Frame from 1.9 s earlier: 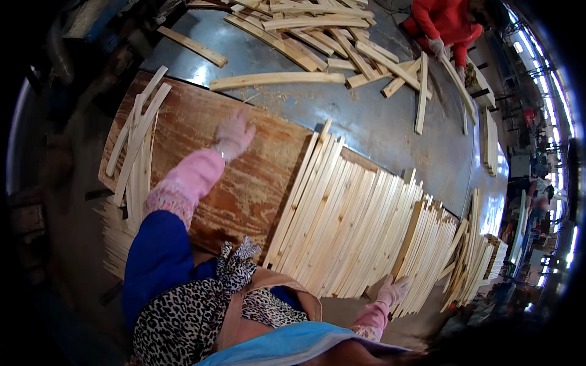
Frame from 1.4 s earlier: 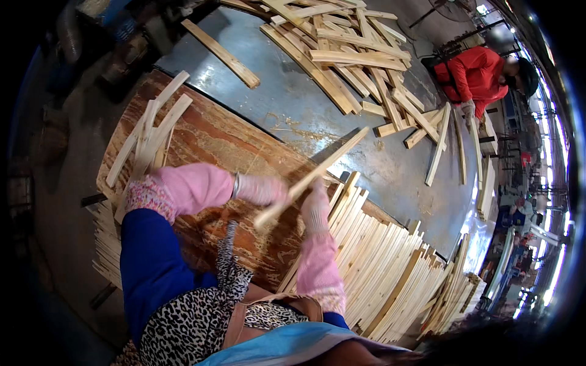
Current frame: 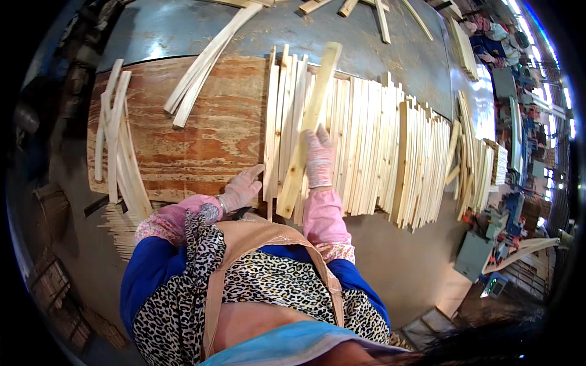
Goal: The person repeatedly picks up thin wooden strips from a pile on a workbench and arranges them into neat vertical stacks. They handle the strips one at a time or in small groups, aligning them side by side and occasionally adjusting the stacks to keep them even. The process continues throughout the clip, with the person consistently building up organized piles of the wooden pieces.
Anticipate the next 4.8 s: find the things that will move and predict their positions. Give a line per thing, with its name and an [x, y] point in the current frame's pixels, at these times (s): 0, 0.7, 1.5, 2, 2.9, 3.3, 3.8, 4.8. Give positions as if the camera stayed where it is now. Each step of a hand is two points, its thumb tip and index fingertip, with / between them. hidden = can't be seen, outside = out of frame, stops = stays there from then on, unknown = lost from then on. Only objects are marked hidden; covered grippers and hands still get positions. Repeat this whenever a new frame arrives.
pale wooden strip: [309, 128] [286, 125] hidden hidden hidden hidden hidden hidden
pair of pale wooden strips: [207, 62] [207, 62] [207, 62] [207, 62] [207, 62] [207, 62] [211, 58] [151, 130]
long pale wooden strip: [114, 135] [114, 135] [114, 135] [114, 135] [115, 134] [111, 121] stops
loose bunch of wooden strips: [128, 165] [128, 165] [128, 165] [128, 165] [186, 146] [181, 142] [177, 137] [157, 152]
left hand: [262, 184]/[262, 167] [271, 177]/[270, 161] [268, 174]/[272, 162] [194, 134]/[189, 113] [114, 159]/[104, 158] [125, 129]/[110, 123] [170, 182]/[145, 167] [124, 148]/[122, 144]
right hand: [311, 131]/[317, 125] [276, 128]/[289, 115] [280, 116]/[299, 105] [203, 132]/[207, 120] [149, 159]/[135, 150] [155, 161]/[144, 145] [201, 60]/[226, 36] [187, 93]/[192, 94]

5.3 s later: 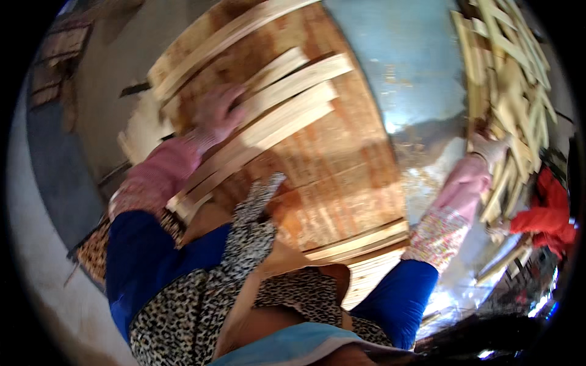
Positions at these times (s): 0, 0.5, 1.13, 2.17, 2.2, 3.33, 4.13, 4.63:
loose bunch of wooden strips: [247, 108] [251, 83] stops
wide wooden strip: hidden [478, 140] [420, 144] [166, 191] [167, 194] hidden hidden hidden
tan wooden strip: hidden [486, 125] [409, 101] [221, 191] [208, 193] [331, 237] [332, 320] [374, 349]
left hand: [241, 107]/[243, 86] [297, 107]/[302, 73] [415, 138]/[410, 148] [202, 216]/[199, 189] [198, 215]/[194, 187] [145, 141]/[138, 136] [308, 258]/[326, 245] [302, 250]/[322, 237]
right hand: [510, 135]/[494, 124] [433, 145]/[432, 143] [435, 155]/[455, 141] [242, 240]/[246, 225] [239, 241]/[242, 224] [315, 257]/[315, 242] [326, 324]/[335, 314] [358, 348]/[362, 346]

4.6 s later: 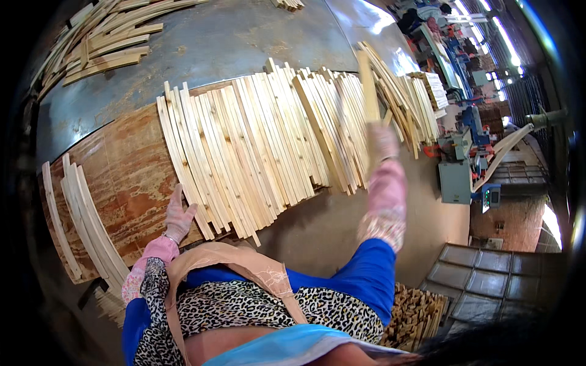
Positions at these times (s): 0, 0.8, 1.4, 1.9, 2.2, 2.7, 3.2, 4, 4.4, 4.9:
knotty wooden strip: hidden [57, 94] [57, 94] [57, 94] [57, 94] [70, 154] [99, 219] stops
reddish wooden strip: hidden [79, 57] [79, 57] [79, 67] [73, 135] [84, 184] [91, 191] [86, 191] [74, 227] [52, 230]
yellowish wooden strip: hidden hidden [100, 74] [97, 82] [97, 79] [98, 122] [126, 162] [108, 194] stops
pinkish wooden strip: hidden hidden [99, 80] [95, 87] [96, 84] [99, 118] [129, 157] [113, 197] [113, 197] [126, 191]
left hand: [193, 206]/[178, 185] [172, 193]/[167, 178] [113, 154]/[117, 155] [89, 80]/[90, 84] [86, 188]/[82, 183] [103, 171]/[87, 163] [115, 234]/[97, 231] [91, 225]/[79, 214] [80, 225]/[78, 223] [93, 224]/[80, 216]
right hand: [369, 131]/[371, 126] [138, 126]/[142, 106] [136, 72]/[142, 47] [127, 80]/[130, 62] [130, 82]/[131, 64] [122, 149]/[123, 131] [155, 212]/[153, 199] [108, 208]/[109, 207] [104, 190]/[103, 175] [136, 202]/[141, 189]

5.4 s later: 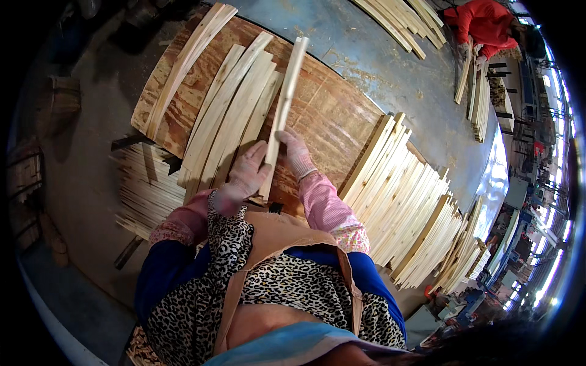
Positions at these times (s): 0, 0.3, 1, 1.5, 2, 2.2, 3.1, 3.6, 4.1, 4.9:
yellowish wooden strip: [281, 117] [293, 120] [360, 165] [364, 164] [369, 171] [369, 171] hidden hidden hidden hidden
pinkish wooden strip: [287, 119] [306, 117] [312, 123] [300, 105] [336, 158] [342, 173] hidden hidden hidden hidden
bundle of aligned wooden strips: [383, 183] [383, 183] [383, 183] [383, 183] [383, 183] [383, 183] [358, 184] [355, 186] [465, 173] [341, 184]
left hand: [269, 168]/[267, 148] [292, 169]/[275, 144] [303, 151]/[305, 142] [283, 120]/[296, 134] [314, 202]/[312, 175] [321, 217]/[320, 190] [337, 142]/[335, 121] [337, 153]/[335, 149] [427, 123]/[428, 107] [299, 160]/[312, 145]
right hand: [278, 131]/[275, 129] [302, 132]/[293, 131] [343, 179]/[357, 173] [341, 179]/[360, 170] [347, 179]/[358, 173] [359, 209]/[369, 205] [372, 209]/[377, 209] [381, 187]/[386, 187] [475, 197]/[485, 191] [358, 216]/[365, 203]

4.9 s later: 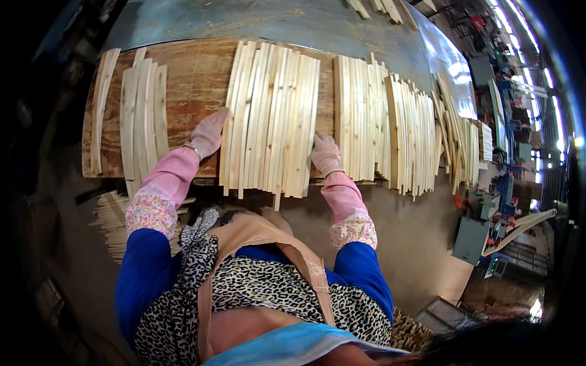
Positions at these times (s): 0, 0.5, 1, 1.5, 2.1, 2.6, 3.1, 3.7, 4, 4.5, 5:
bundle of aligned wooden strips: [270, 121] [277, 120] [295, 109] [296, 105] [294, 113] [294, 113] [294, 113] [294, 113] [294, 113] [294, 113] [291, 104]
thin wooden strip: [282, 133] [288, 133] [307, 122] [311, 114] [315, 111] [316, 99] [322, 89] [371, 111] [389, 129] [390, 129] [394, 131]
left hand: [220, 123]/[225, 104] [232, 124]/[234, 114] [249, 117]/[249, 107] [262, 96]/[260, 82] [316, 57]/[311, 55] [321, 47]/[315, 35] [333, 14]/[330, 17] [266, 64]/[254, 55] [244, 130]/[228, 117] [250, 132]/[236, 117] [255, 133]/[240, 120]
right hand: [314, 146]/[314, 131] [316, 137]/[324, 135] [325, 131]/[334, 128] [304, 189]/[308, 187] [295, 190]/[300, 190] [292, 181]/[307, 177] [295, 178]/[310, 174] [365, 141]/[375, 132] [387, 149]/[400, 140] [389, 151]/[399, 144] [331, 189]/[331, 186]

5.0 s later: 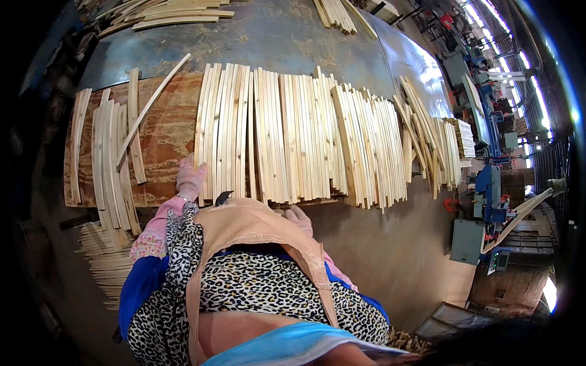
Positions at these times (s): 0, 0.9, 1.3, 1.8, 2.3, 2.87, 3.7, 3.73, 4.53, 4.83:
bundle of aligned wooden strips: [233, 133] [228, 137] [215, 139] [290, 133] [294, 133] [305, 100] stops
narrow pale wooden strip: [149, 108] [149, 108] [149, 108] [149, 108] [149, 108] [135, 90] hidden hidden hidden hidden
small bunch of pale wooden strips: hidden hidden hidden hidden [172, 28] [172, 28] [167, 31] [169, 30] [157, 89] [166, 110]
pair of tan wooden strips: hidden hidden hidden hidden hidden [167, 15] [173, 21] [176, 20] [146, 66] [153, 104]
left hand: [204, 165]/[191, 154] [204, 156]/[189, 142] [201, 158]/[191, 144] [273, 157]/[254, 136] [279, 165]/[262, 146] [138, 141]/[132, 128] [172, 103]/[164, 93] [176, 97]/[169, 91] [164, 110]/[179, 109] [176, 135]/[187, 134]
right hand: [286, 212]/[287, 208] [237, 159]/[259, 152] [229, 155]/[252, 142] [302, 151]/[320, 141] [309, 149]/[329, 140] [186, 117]/[191, 101] [200, 20]/[210, 8] [198, 20]/[209, 9] [184, 116]/[181, 134] [194, 146]/[199, 154]

